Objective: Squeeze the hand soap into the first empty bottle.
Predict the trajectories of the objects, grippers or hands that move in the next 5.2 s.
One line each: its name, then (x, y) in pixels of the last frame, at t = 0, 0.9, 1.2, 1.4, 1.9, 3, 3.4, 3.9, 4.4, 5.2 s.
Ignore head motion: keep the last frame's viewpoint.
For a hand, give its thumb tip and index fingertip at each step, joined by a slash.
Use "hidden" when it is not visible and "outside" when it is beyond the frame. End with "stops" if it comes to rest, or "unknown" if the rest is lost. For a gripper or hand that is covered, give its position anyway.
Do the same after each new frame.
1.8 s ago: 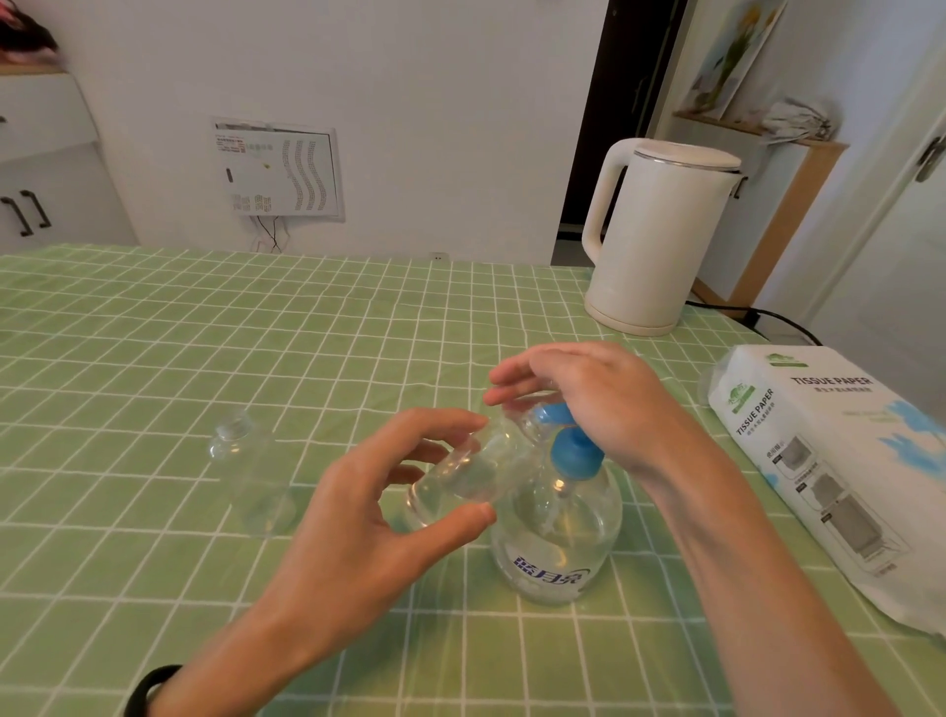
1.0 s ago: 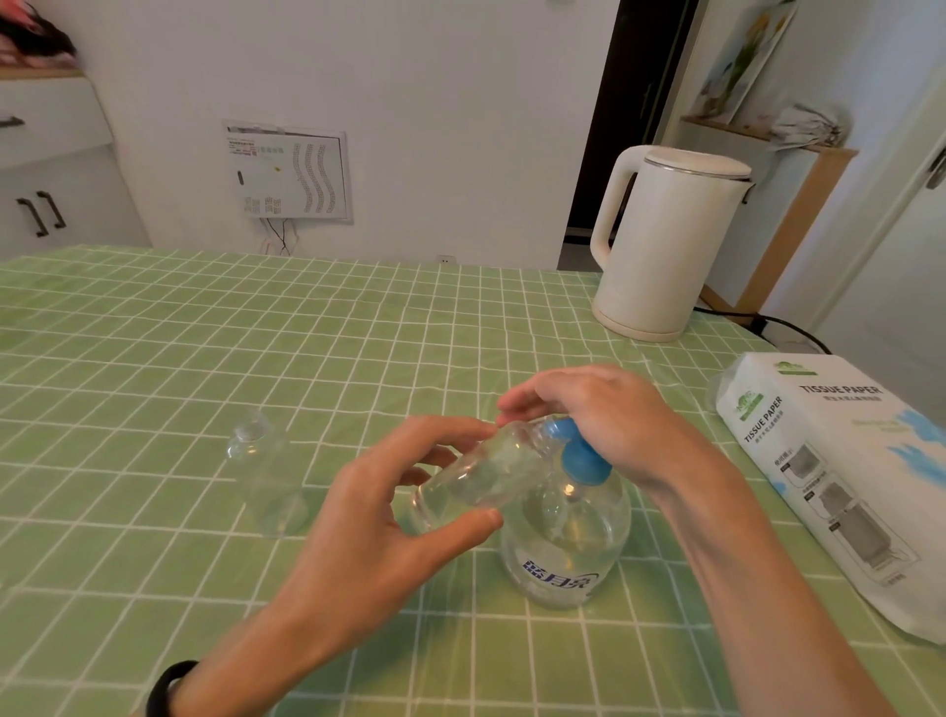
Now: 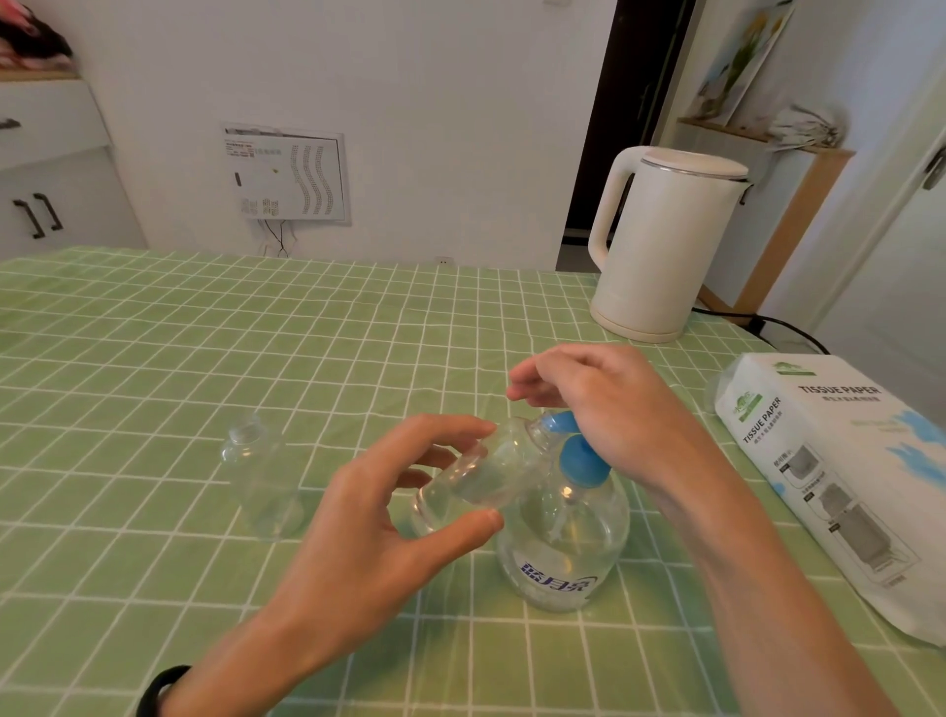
right hand: (539, 359)/(504, 383) (526, 390)/(492, 419) (540, 364)/(508, 395) (534, 371)/(502, 398) (541, 361)/(506, 385) (536, 375)/(500, 403) (530, 385)/(498, 418) (536, 367)/(503, 396) (537, 366)/(522, 410) (530, 373)/(499, 397)

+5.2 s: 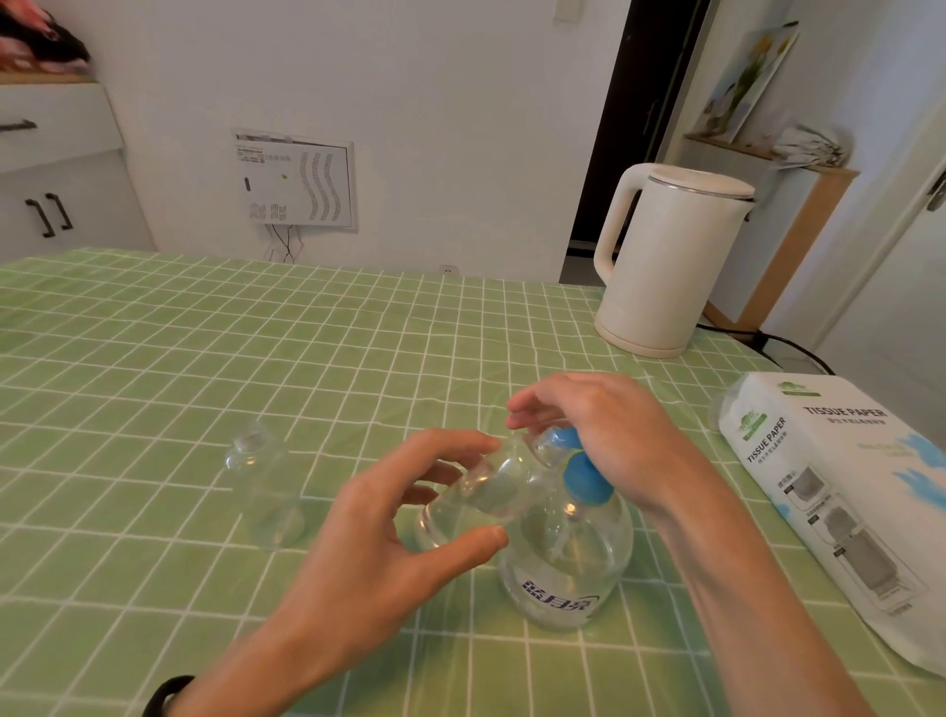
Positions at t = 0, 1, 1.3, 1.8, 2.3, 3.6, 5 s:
left hand: (502, 541)/(497, 449) (502, 544)/(497, 452) (501, 540)/(497, 452) (502, 539)/(497, 450) (503, 545)/(501, 452) (494, 534)/(495, 425) (492, 530)/(496, 428)
right hand: (536, 388)/(503, 412) (540, 378)/(519, 414) (533, 396)/(502, 418) (543, 384)/(528, 422) (544, 381)/(542, 413) (545, 383)/(544, 419) (538, 391)/(510, 425)

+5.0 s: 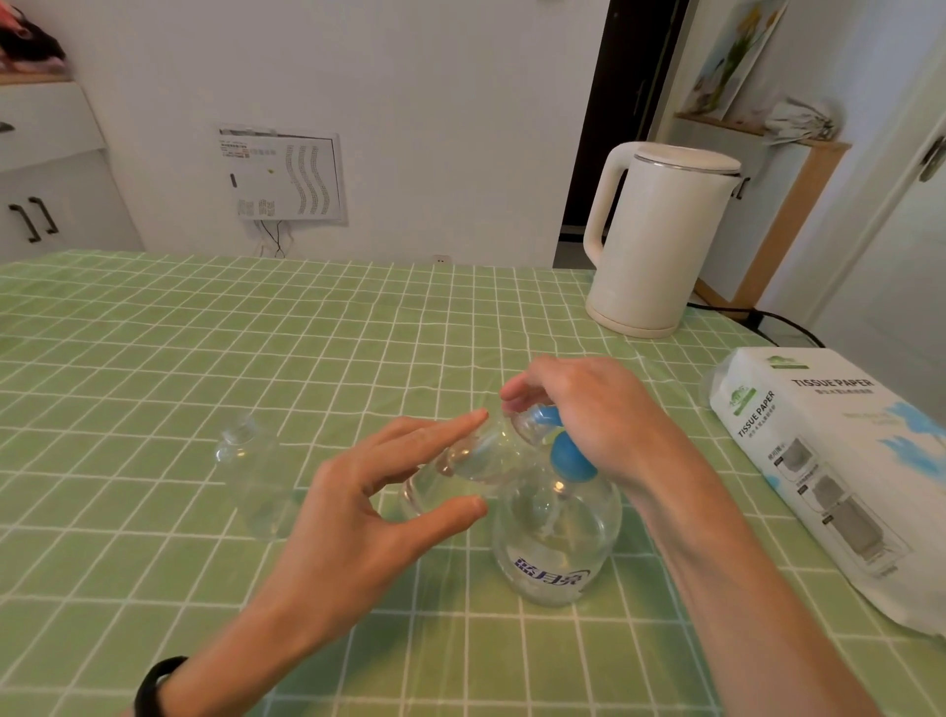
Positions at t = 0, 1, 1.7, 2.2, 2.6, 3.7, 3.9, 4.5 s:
right hand: (526, 373)/(500, 408) (534, 363)/(507, 399) (530, 346)/(528, 393) (598, 259)/(529, 325) (546, 360)/(509, 376) (544, 378)/(534, 398) (539, 362)/(533, 384) (540, 361)/(506, 389)

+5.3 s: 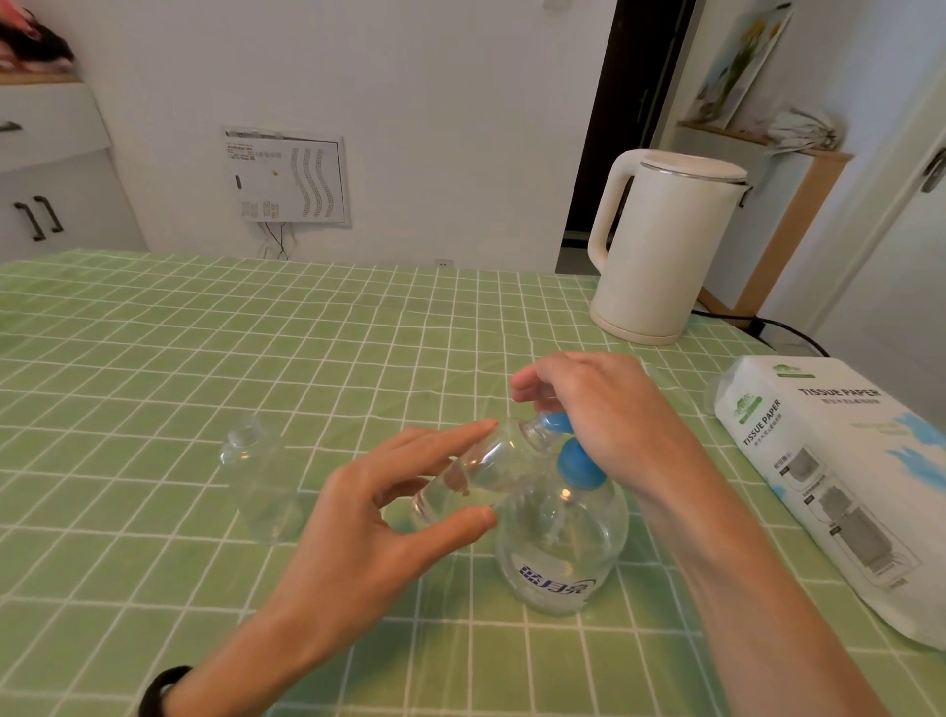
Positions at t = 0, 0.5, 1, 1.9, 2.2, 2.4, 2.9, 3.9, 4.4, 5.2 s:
right hand: (538, 365)/(506, 392) (539, 370)/(536, 403) (537, 373)/(503, 402) (534, 378)/(502, 400) (532, 372)/(503, 402) (536, 369)/(517, 406) (532, 368)/(541, 392) (527, 385)/(495, 404) (528, 383)/(497, 402) (534, 384)/(502, 410)

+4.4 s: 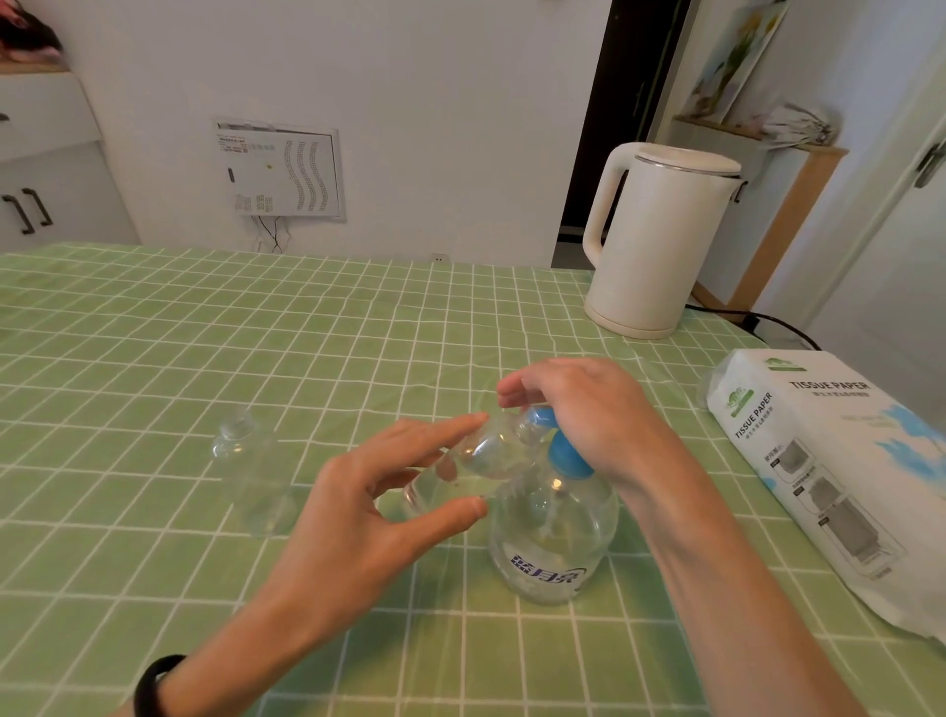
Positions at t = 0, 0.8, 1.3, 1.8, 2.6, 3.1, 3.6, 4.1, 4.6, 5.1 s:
right hand: (522, 376)/(490, 395) (527, 376)/(496, 403) (528, 369)/(499, 404) (527, 364)/(494, 393) (525, 379)/(489, 395) (533, 363)/(495, 385) (534, 357)/(502, 380) (534, 364)/(497, 382) (528, 373)/(490, 388) (527, 375)/(487, 390)

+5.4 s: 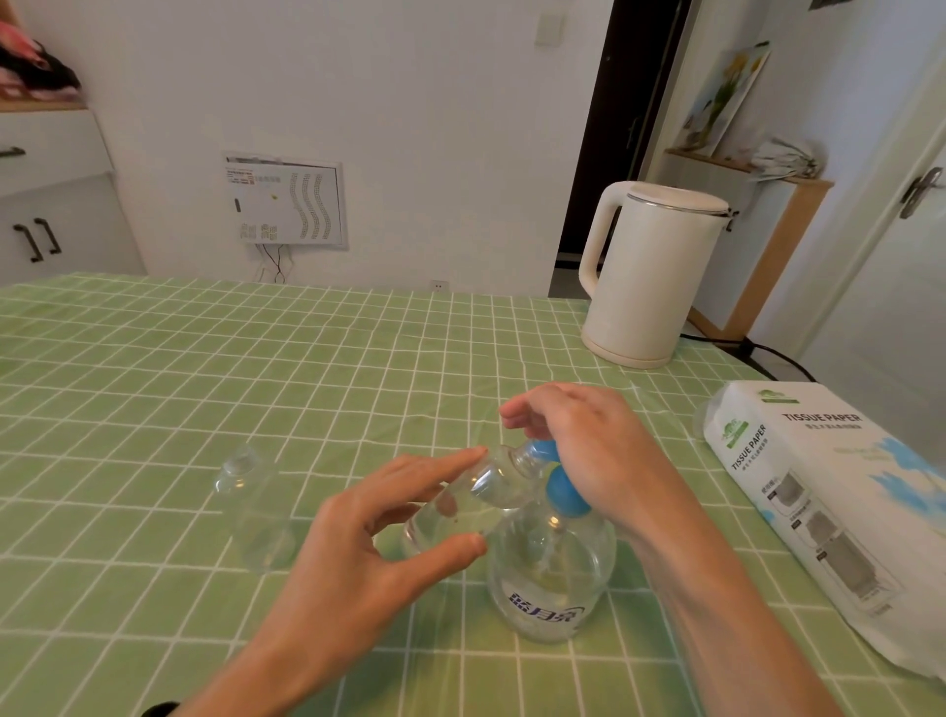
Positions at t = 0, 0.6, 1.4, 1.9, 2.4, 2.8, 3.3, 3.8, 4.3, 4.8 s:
right hand: (529, 394)/(494, 413) (528, 395)/(493, 414) (529, 396)/(493, 415) (528, 393)/(494, 414) (527, 401)/(492, 421) (526, 404)/(491, 422) (527, 399)/(494, 422) (528, 397)/(494, 418) (528, 405)/(494, 426) (524, 408)/(491, 433)

